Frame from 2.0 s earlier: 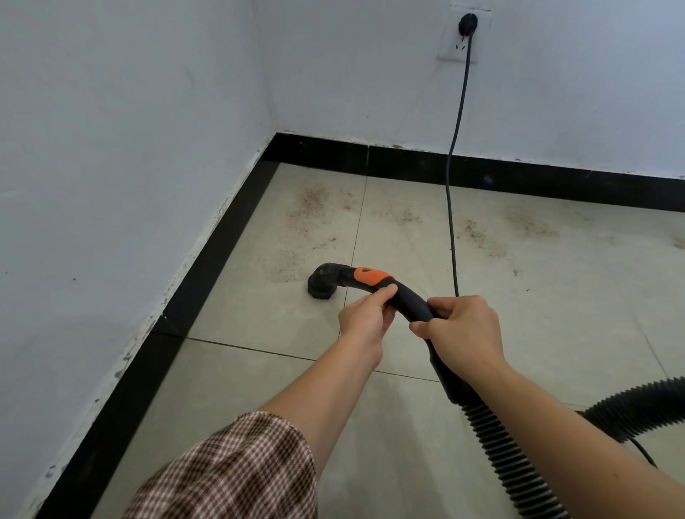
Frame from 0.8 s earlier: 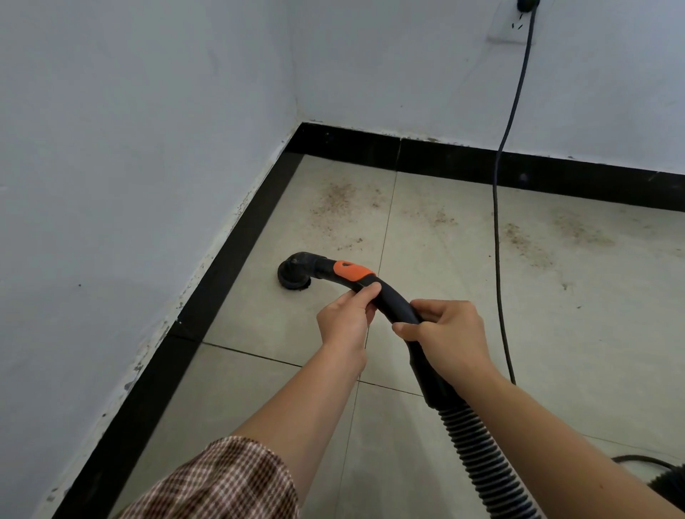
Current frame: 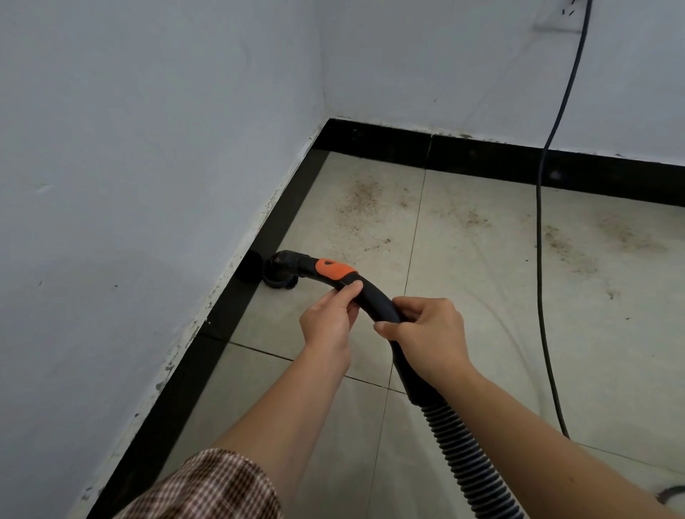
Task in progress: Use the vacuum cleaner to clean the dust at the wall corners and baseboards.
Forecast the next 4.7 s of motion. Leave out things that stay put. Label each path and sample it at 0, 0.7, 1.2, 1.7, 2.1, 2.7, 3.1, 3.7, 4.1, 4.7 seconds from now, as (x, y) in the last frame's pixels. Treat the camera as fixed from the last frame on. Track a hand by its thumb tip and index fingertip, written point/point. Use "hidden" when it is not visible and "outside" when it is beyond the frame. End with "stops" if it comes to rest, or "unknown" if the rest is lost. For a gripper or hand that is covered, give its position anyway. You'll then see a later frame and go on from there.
black and orange vacuum hose with brush nozzle: (374, 300) (373, 290) (408, 291) (451, 295) (488, 301) (555, 337) (602, 377) (628, 418) (672, 437) (612, 377)
left hand: (362, 286)/(354, 284) (360, 277)/(354, 275) (394, 277)/(388, 275) (438, 280)/(432, 278) (474, 286)/(467, 285) (538, 319)/(527, 317) (582, 357)/(566, 351) (600, 394)/(574, 386) (634, 409)/(601, 397) (582, 356)/(557, 351)
right hand: (377, 324)/(379, 317) (377, 313)/(386, 320) (413, 315)/(422, 321) (453, 319)/(462, 322) (490, 323)/(495, 322) (564, 366)/(567, 365) (625, 417)/(628, 413) (677, 476)/(668, 465) outside (639, 415)/(641, 409)

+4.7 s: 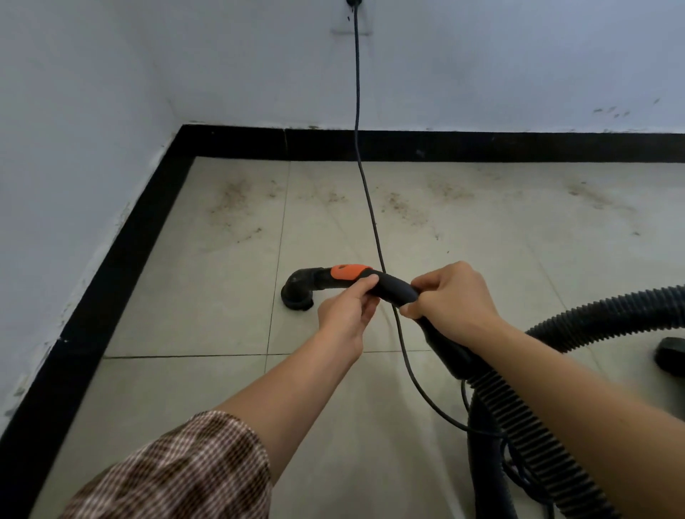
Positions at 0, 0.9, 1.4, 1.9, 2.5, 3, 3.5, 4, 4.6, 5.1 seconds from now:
black and orange vacuum hose with brush nozzle: (393, 289) (321, 240) (316, 224) (301, 223) (280, 229) (260, 231) (231, 229) (224, 228) (249, 217) (279, 215)
left hand: (377, 280)/(369, 283) (306, 234)/(307, 240) (307, 213)/(306, 219) (294, 214)/(294, 221) (270, 218)/(268, 225) (251, 221)/(247, 228) (225, 221)/(223, 226) (217, 217)/(215, 221) (242, 207)/(242, 211) (273, 205)/(272, 210)
right hand: (402, 307)/(403, 304) (331, 260)/(330, 263) (319, 237)/(321, 235) (305, 238)/(307, 229) (282, 243)/(296, 228) (264, 247)/(276, 233) (234, 245)/(234, 232) (226, 242)/(226, 240) (252, 232)/(252, 230) (283, 231)/(281, 229)

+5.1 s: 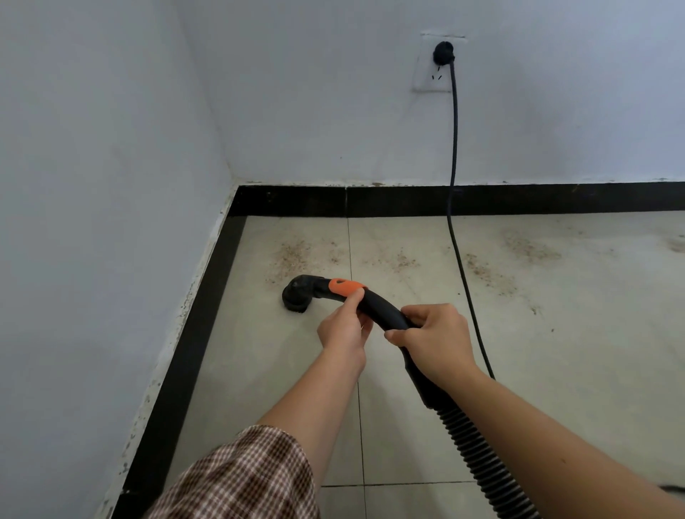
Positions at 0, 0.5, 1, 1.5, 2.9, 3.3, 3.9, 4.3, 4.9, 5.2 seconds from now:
black and orange vacuum hose with brush nozzle: (379, 309) (406, 305) (423, 304) (419, 297) (384, 281) (362, 283) (336, 283) (327, 285) (313, 282) (310, 275)
left hand: (366, 293)/(364, 298) (392, 289)/(389, 291) (411, 288)/(408, 290) (408, 281)/(405, 284) (371, 270)/(367, 275) (350, 271)/(347, 276) (325, 270)/(322, 277) (314, 272)/(310, 280) (301, 269)/(296, 276) (297, 262)/(295, 268)
right hand: (391, 334)/(391, 333) (415, 328)/(415, 325) (431, 328)/(436, 326) (424, 320)/(426, 316) (390, 300)/(393, 290) (367, 300)/(369, 289) (341, 301)/(341, 289) (333, 303)/(334, 290) (317, 299)/(320, 290) (314, 291)/(317, 288)

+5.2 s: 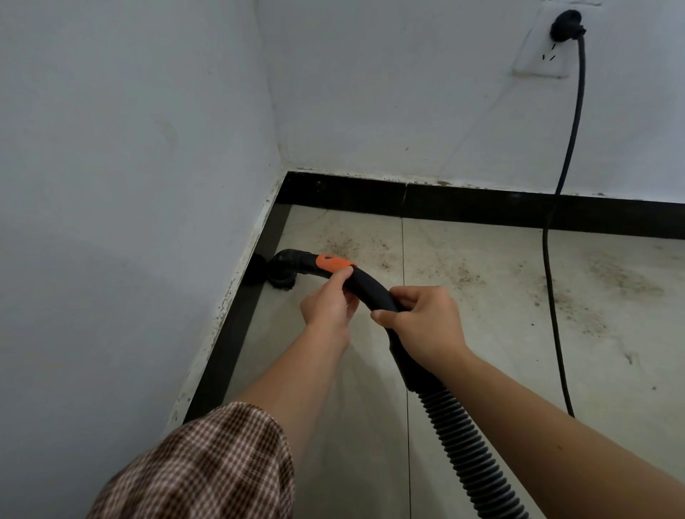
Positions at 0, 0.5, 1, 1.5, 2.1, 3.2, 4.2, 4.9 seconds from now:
black and orange vacuum hose with brush nozzle: (368, 290) (381, 285) (414, 291) (442, 293) (486, 299) (550, 323) (577, 368) (549, 340)
left hand: (353, 271)/(349, 277) (365, 267)/(364, 271) (397, 273)/(396, 277) (425, 275)/(424, 280) (467, 279)/(464, 283) (528, 300)/(525, 302) (539, 344)/(533, 347) (521, 320)/(514, 322)
right hand: (374, 311)/(378, 309) (387, 306)/(392, 308) (423, 313)/(427, 313) (450, 317)/(457, 320) (494, 322)/(499, 324) (557, 350)/(563, 353) (618, 410)/(604, 388) (569, 368)/(564, 347)

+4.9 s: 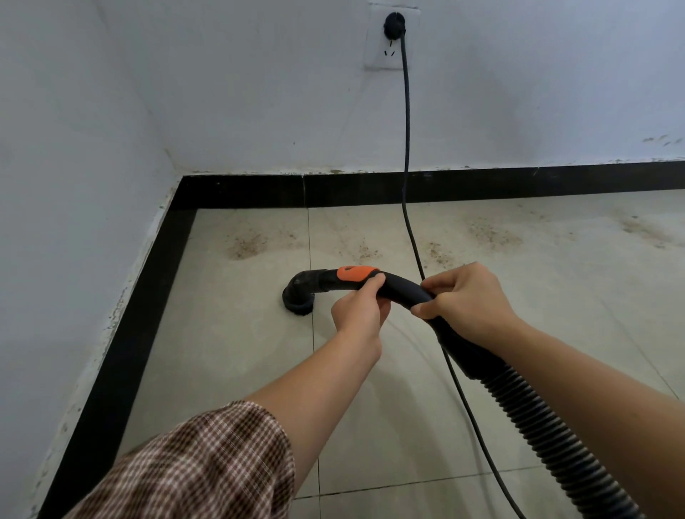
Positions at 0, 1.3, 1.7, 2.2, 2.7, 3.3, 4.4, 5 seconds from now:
black and orange vacuum hose with brush nozzle: (402, 290) (354, 229) (356, 232) (343, 233) (325, 235) (308, 234) (317, 235) (276, 236)
left hand: (384, 279)/(380, 281) (345, 218)/(338, 226) (346, 222)/(337, 229) (334, 222)/(323, 230) (316, 223)/(304, 232) (298, 221)/(287, 230) (306, 222)/(293, 235) (267, 223)/(257, 234)
right hand: (413, 309)/(411, 293) (353, 242)/(352, 240) (357, 247)/(358, 240) (345, 249)/(346, 237) (329, 249)/(330, 231) (312, 249)/(313, 235) (323, 251)/(322, 234) (278, 250)/(276, 233)

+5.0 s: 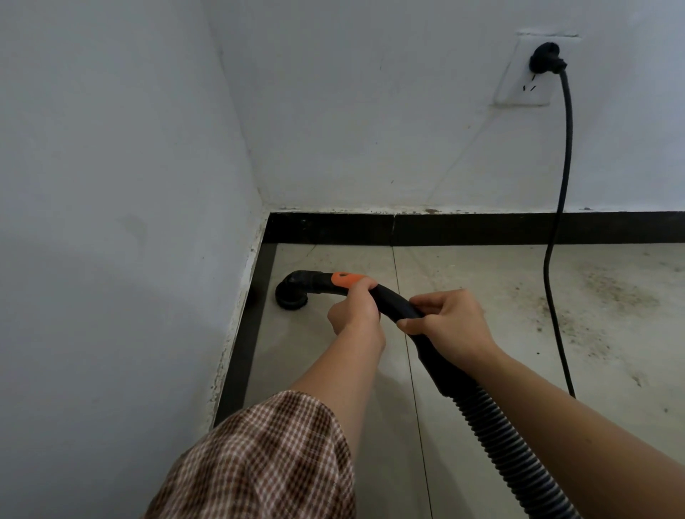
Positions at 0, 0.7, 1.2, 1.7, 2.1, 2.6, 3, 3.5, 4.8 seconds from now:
black and orange vacuum hose with brush nozzle: (393, 304) (367, 291) (364, 281) (360, 271) (366, 268) (404, 270) (416, 270) (390, 275) (431, 281)
left hand: (377, 284)/(365, 296) (356, 275)/(350, 282) (353, 263)/(348, 268) (349, 256)/(347, 259) (355, 253)/(352, 257) (393, 254)/(390, 258) (404, 255)/(399, 259) (379, 260)/(372, 266) (419, 264)/(407, 271)
right hand: (398, 324)/(402, 308) (374, 311)/(374, 303) (367, 298)/(368, 295) (360, 289)/(361, 278) (367, 285)/(368, 275) (404, 287)/(407, 273) (415, 288)/(418, 275) (390, 292)/(396, 286) (437, 299)/(438, 290)

